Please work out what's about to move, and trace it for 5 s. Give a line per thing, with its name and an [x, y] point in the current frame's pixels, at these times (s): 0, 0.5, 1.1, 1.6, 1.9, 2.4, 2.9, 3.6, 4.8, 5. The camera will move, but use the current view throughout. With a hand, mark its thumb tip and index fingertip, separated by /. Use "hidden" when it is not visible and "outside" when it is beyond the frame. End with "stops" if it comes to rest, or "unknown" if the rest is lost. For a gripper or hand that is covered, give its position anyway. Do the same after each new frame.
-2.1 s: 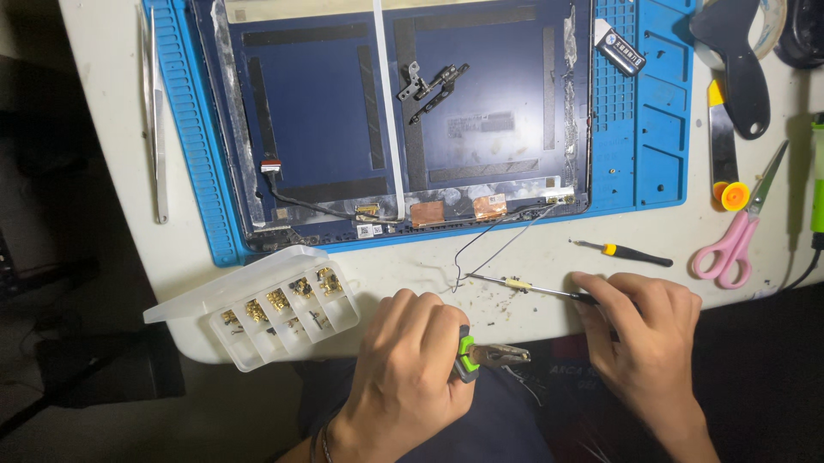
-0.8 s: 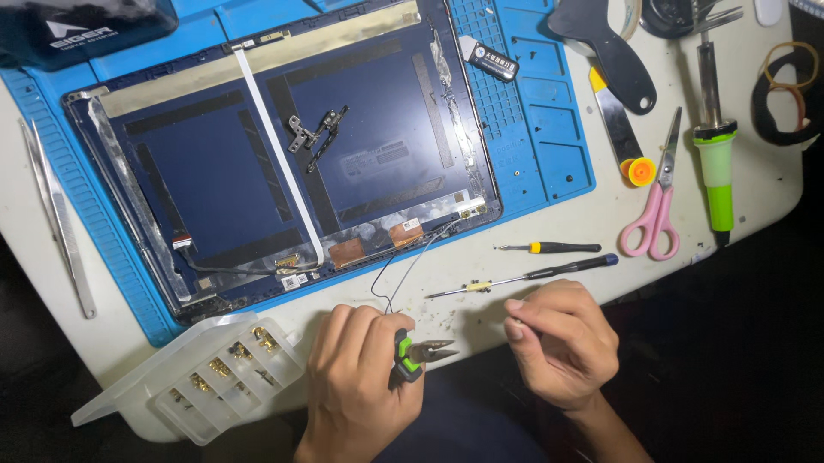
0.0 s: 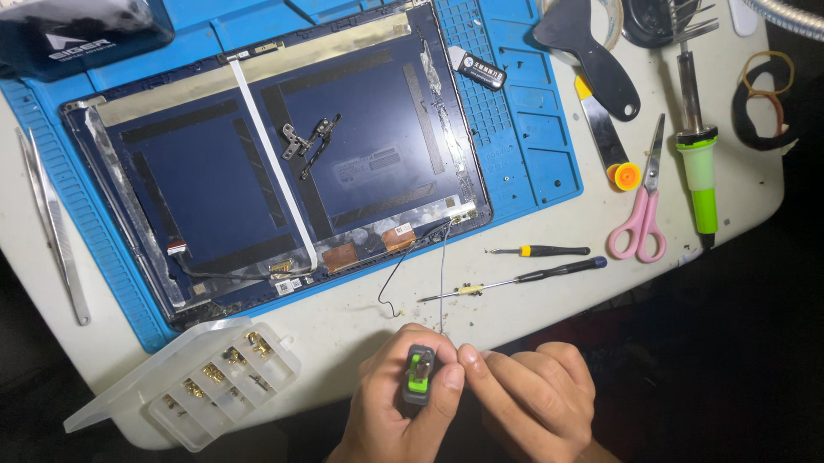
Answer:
green and black handled pliers: [418, 372] [394, 377] [344, 375] [338, 376] [330, 374] [329, 373] [364, 379] [396, 424] [408, 419] [412, 415]
green soldering iron: [697, 147] [697, 147] [703, 118] [681, 64] [683, 77] [684, 87] stops
left hand: [458, 369]/[456, 373] [430, 385]/[437, 388] [378, 382]/[388, 384] [372, 382]/[382, 381] [362, 378]/[378, 377] [360, 376]/[377, 377] [397, 380]/[410, 383] [431, 426]/[438, 416] [417, 427]/[413, 425] [424, 421]/[413, 425]
right hand: [478, 368]/[467, 354] [687, 229]/[718, 216] [719, 158]/[738, 151] [707, 107]/[726, 100] [689, 121]/[724, 102] [691, 143]/[745, 106] [520, 341]/[536, 320] [458, 412]/[460, 408] [435, 424]/[442, 411] [441, 419]/[450, 414]

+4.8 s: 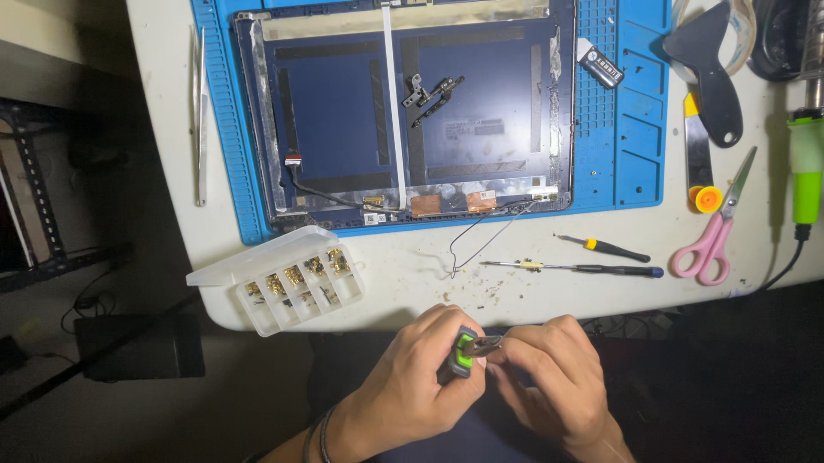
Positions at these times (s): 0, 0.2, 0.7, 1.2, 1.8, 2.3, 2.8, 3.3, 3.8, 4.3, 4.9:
green and black handled pliers: [466, 351] [470, 349] [481, 343] [491, 318] [491, 313] [505, 312] [507, 321] [504, 318] [500, 315] [491, 312] [481, 311]
green soldering iron: [807, 132] [807, 132] [807, 132] [807, 132] [807, 132] [807, 132] [807, 132] [791, 176] [783, 177] stops
left hand: [473, 359]/[470, 357] [480, 356]/[470, 357] [491, 349]/[490, 343] [494, 324]/[500, 318] [497, 317]/[492, 309] [504, 320]/[504, 314] [517, 333]/[517, 330] [514, 329]/[514, 328] [509, 325]/[507, 325] [500, 322]/[494, 318] [496, 322]/[488, 327]
right hand: [490, 360]/[496, 353] [495, 359]/[503, 357] [506, 351]/[512, 344] [508, 335]/[517, 323] [513, 317]/[513, 311] [522, 322]/[522, 316] [732, 255]/[786, 255] [769, 238]/[818, 226] [707, 260]/[738, 248] [515, 325]/[516, 313] [511, 316]/[510, 323]

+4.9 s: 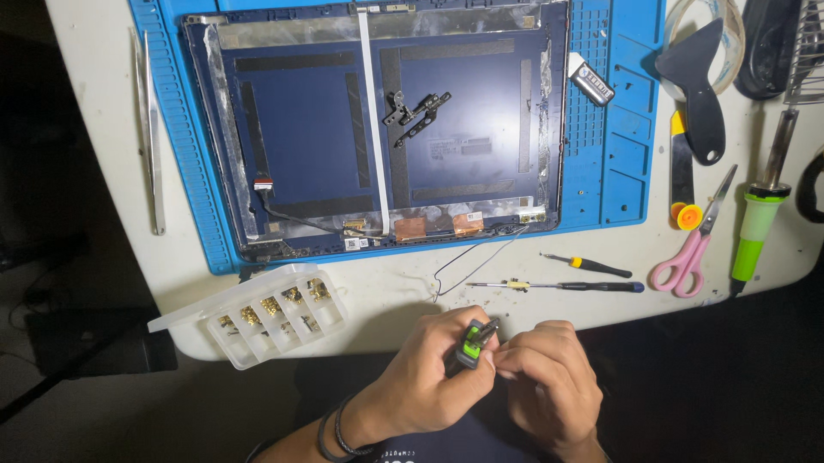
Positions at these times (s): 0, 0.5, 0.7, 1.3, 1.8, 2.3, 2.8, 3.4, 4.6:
green and black handled pliers: [472, 343] [475, 353] [485, 366] [483, 374] [463, 351] stops
long dark-handled screwdriver with magnet on shaft: [556, 286] [556, 286] [556, 286] [556, 286] [556, 286] [558, 290] [570, 371] [575, 380] [592, 378]
tiny screw with brass insert: hidden [511, 366] [528, 365] [529, 375] [486, 324] [482, 319] [492, 336] [498, 345] [499, 339]
left hand: [488, 355]/[480, 361] [492, 365]/[480, 363] [486, 379]/[478, 374] [474, 386]/[463, 378] [470, 375]/[475, 394] [467, 389]/[478, 405] [470, 358]/[477, 362] [467, 360]/[471, 362] [457, 359]/[452, 354]
right hand: [503, 351]/[503, 357] [515, 362]/[516, 361] [528, 361]/[536, 360] [532, 373]/[534, 363] [601, 277]/[610, 255] [574, 291]/[586, 289] [591, 384]/[597, 371] [594, 391]/[602, 380] [625, 384]/[615, 377]

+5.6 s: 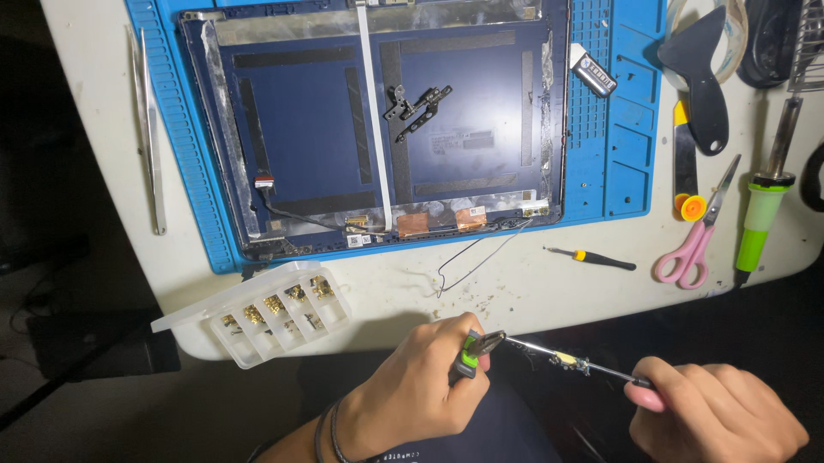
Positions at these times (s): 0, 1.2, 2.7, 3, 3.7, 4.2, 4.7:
green and black handled pliers: [471, 352] [485, 363] [489, 418] [489, 417] [474, 388] [470, 382] [472, 372]
long dark-handled screwdriver with magnet on shaft: [599, 368] [635, 340] [587, 315] [578, 311] [597, 348] [599, 351] [571, 333]
tiny screw with brass insert: [503, 334] [538, 372] hidden hidden [517, 388] [514, 381] [505, 370]
left hand: [473, 366]/[472, 365] [433, 351]/[443, 361] [534, 397]/[538, 393] [536, 401]/[537, 395] [511, 384]/[508, 383] [502, 379]/[503, 380] [498, 373]/[494, 369]
right hand: [656, 365]/[643, 376] [545, 376]/[532, 365] [547, 390]/[540, 405] [543, 389]/[537, 403] [522, 389]/[518, 386] [523, 382]/[523, 374] [509, 377]/[509, 367]

